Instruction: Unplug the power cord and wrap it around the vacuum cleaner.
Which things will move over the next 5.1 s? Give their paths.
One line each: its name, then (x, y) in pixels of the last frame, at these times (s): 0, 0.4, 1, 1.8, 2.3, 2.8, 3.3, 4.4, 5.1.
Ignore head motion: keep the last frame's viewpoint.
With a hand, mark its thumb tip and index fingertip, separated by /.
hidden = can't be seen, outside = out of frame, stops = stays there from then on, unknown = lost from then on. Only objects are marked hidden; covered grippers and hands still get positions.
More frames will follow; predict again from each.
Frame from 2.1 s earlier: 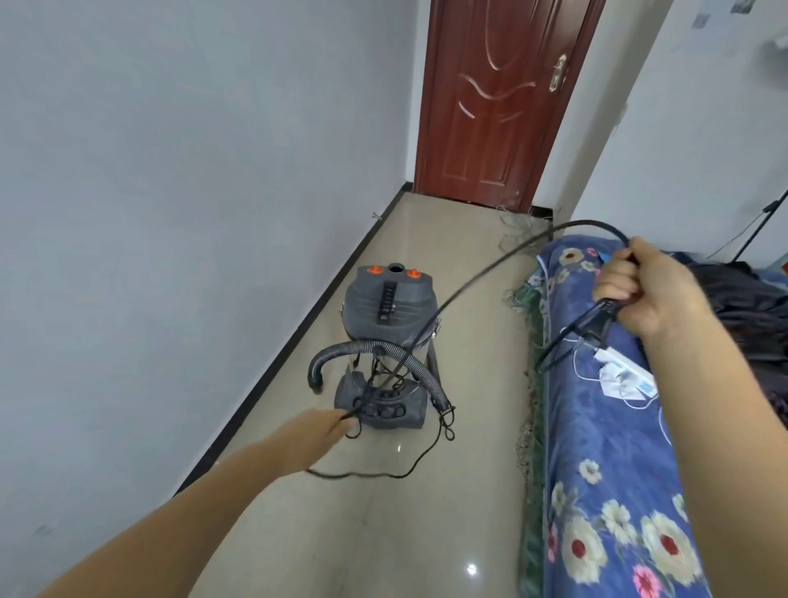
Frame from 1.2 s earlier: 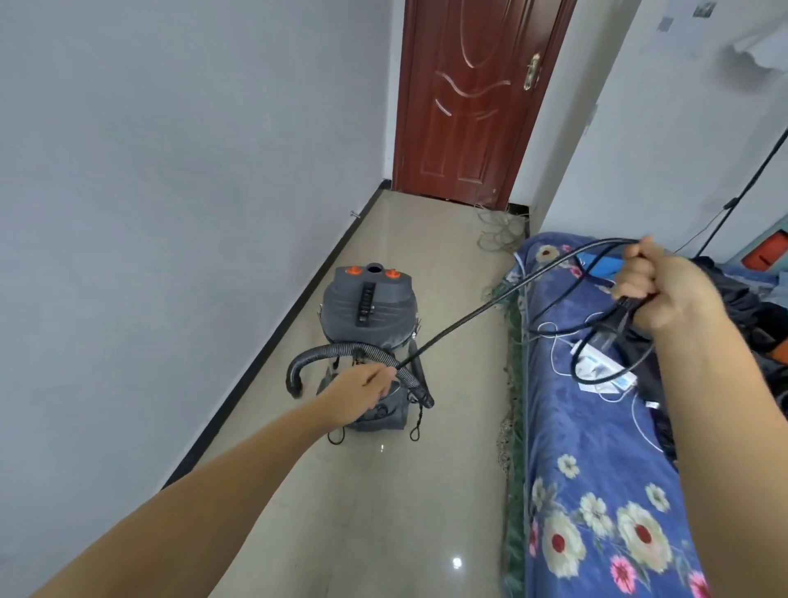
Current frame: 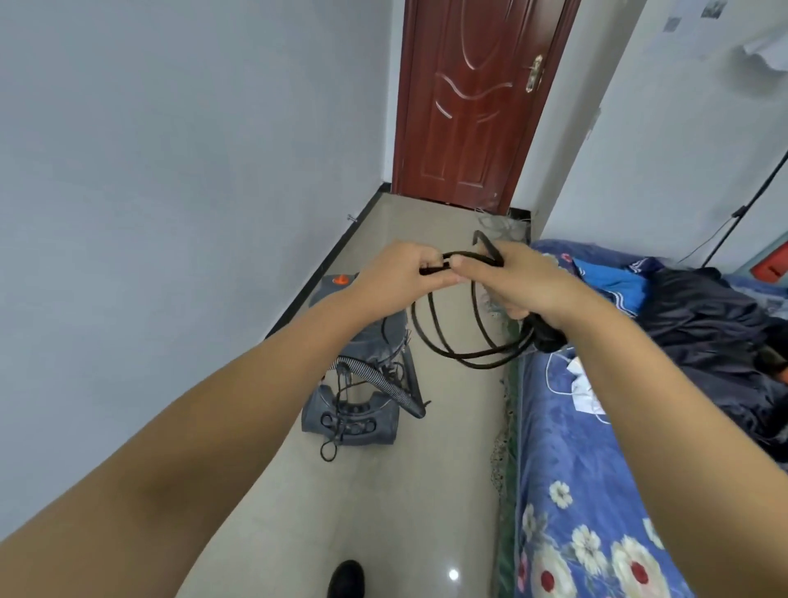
black power cord: (474, 308) (541, 259) (466, 220) (505, 185) (492, 178) (497, 195) (461, 269) (440, 253) (389, 288)
left hand: (461, 277)/(423, 288) (388, 291)/(366, 302) (457, 193)/(434, 211) (444, 118)/(447, 137) (421, 245)/(412, 251) (430, 281)/(427, 296) (440, 263)/(433, 271) (415, 242)/(416, 239) (372, 280)/(378, 274)
right hand: (450, 261)/(472, 278) (586, 218)/(585, 231) (452, 192)/(457, 215) (510, 154)/(523, 161) (504, 138)/(520, 142) (487, 163)/(478, 168) (433, 250)/(446, 262) (432, 236)/(431, 231) (376, 295)/(376, 286)

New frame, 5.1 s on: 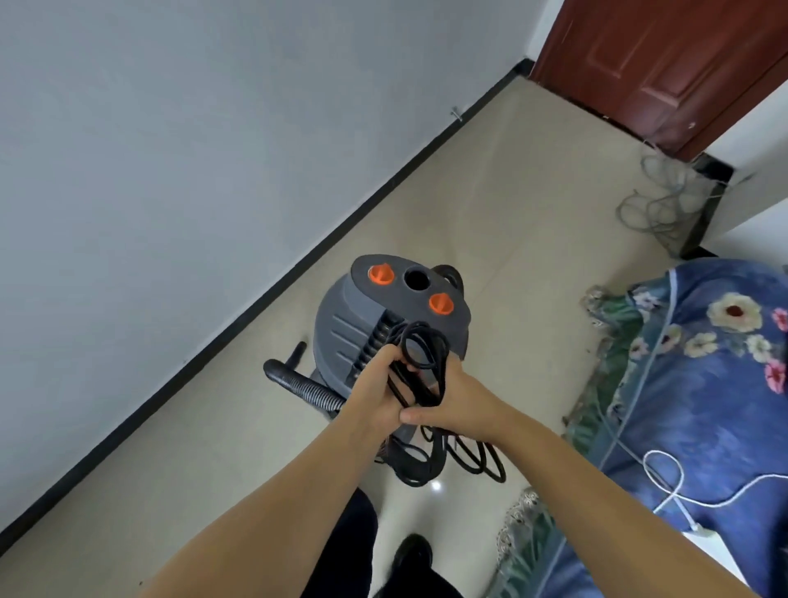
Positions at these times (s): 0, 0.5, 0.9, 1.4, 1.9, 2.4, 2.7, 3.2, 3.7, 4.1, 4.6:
gray vacuum cleaner with orange knobs: (387, 339) (387, 339) (387, 339) (387, 339) (387, 339) (387, 339) (387, 339) (387, 339) (391, 337) (400, 320) (445, 266)
black power cord: (433, 388) (421, 368) (408, 366) (400, 358) (391, 360) (393, 352) (393, 349) (375, 335) (369, 330) (379, 309) (434, 240)
left hand: (409, 355)/(423, 354) (394, 348)/(392, 342) (400, 342)/(389, 335) (401, 341)/(380, 329) (368, 343)/(380, 330) (368, 334)/(364, 319) (361, 329)/(362, 312) (330, 325)/(329, 316) (399, 349)/(379, 307) (398, 321)/(402, 297) (447, 249)/(454, 228)
right hand: (398, 416)/(418, 354) (415, 388)/(428, 368) (426, 385)/(428, 366) (421, 374)/(420, 353) (388, 373)/(402, 360) (409, 358)/(428, 353) (400, 344)/(409, 342) (419, 337)/(430, 336) (407, 323)/(408, 295) (425, 301)/(428, 276) (479, 239)/(481, 213)

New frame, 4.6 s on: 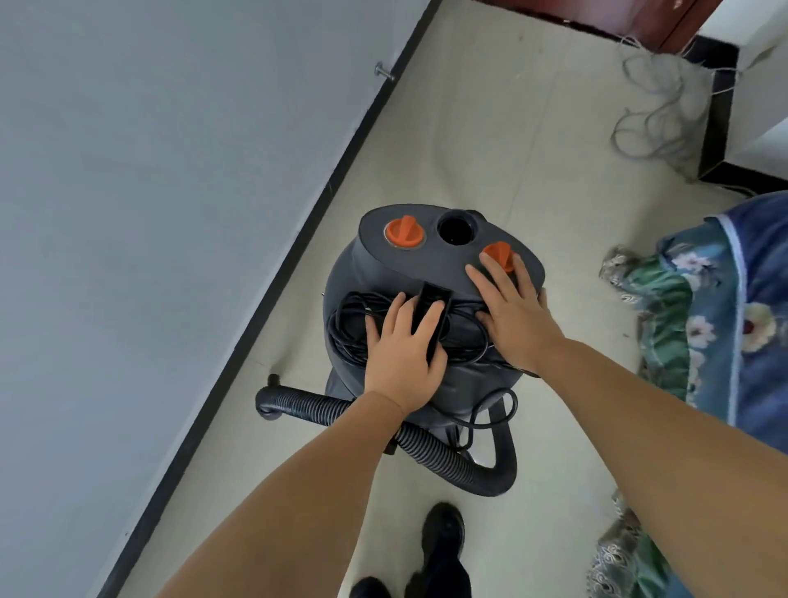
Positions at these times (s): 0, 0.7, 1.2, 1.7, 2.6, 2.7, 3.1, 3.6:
gray vacuum cleaner with orange knobs: (431, 318) (492, 155) (564, 77) (646, 41) outside outside outside outside
black power cord: (409, 330) (478, 151) (553, 63) (639, 22) outside outside outside outside
left hand: (435, 345)/(435, 304) (500, 160)/(505, 133) (570, 70)/(581, 49) (650, 29)/(668, 16) outside outside outside outside
right hand: (479, 307)/(471, 263) (540, 141)/(540, 106) (611, 62)/(621, 31) (694, 33)/(716, 5) outside outside outside outside

